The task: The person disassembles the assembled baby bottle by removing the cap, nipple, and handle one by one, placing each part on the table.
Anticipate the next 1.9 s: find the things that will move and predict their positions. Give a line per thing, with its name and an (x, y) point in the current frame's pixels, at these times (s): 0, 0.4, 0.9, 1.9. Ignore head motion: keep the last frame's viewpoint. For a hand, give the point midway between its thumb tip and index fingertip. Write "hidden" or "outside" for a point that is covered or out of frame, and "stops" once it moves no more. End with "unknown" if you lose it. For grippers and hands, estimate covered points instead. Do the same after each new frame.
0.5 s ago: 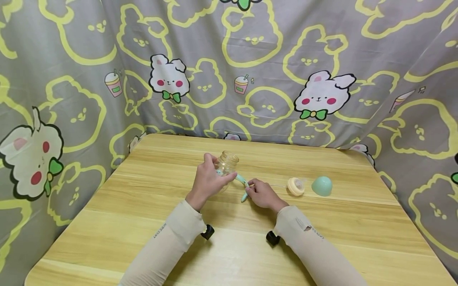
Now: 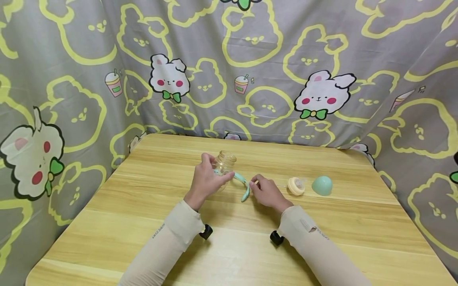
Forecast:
clear baby bottle body: (225, 164) (219, 164) (213, 166) (202, 169)
left hand: (224, 167) (221, 163) (216, 165) (204, 166)
right hand: (251, 183) (266, 173) (302, 164) (345, 171)

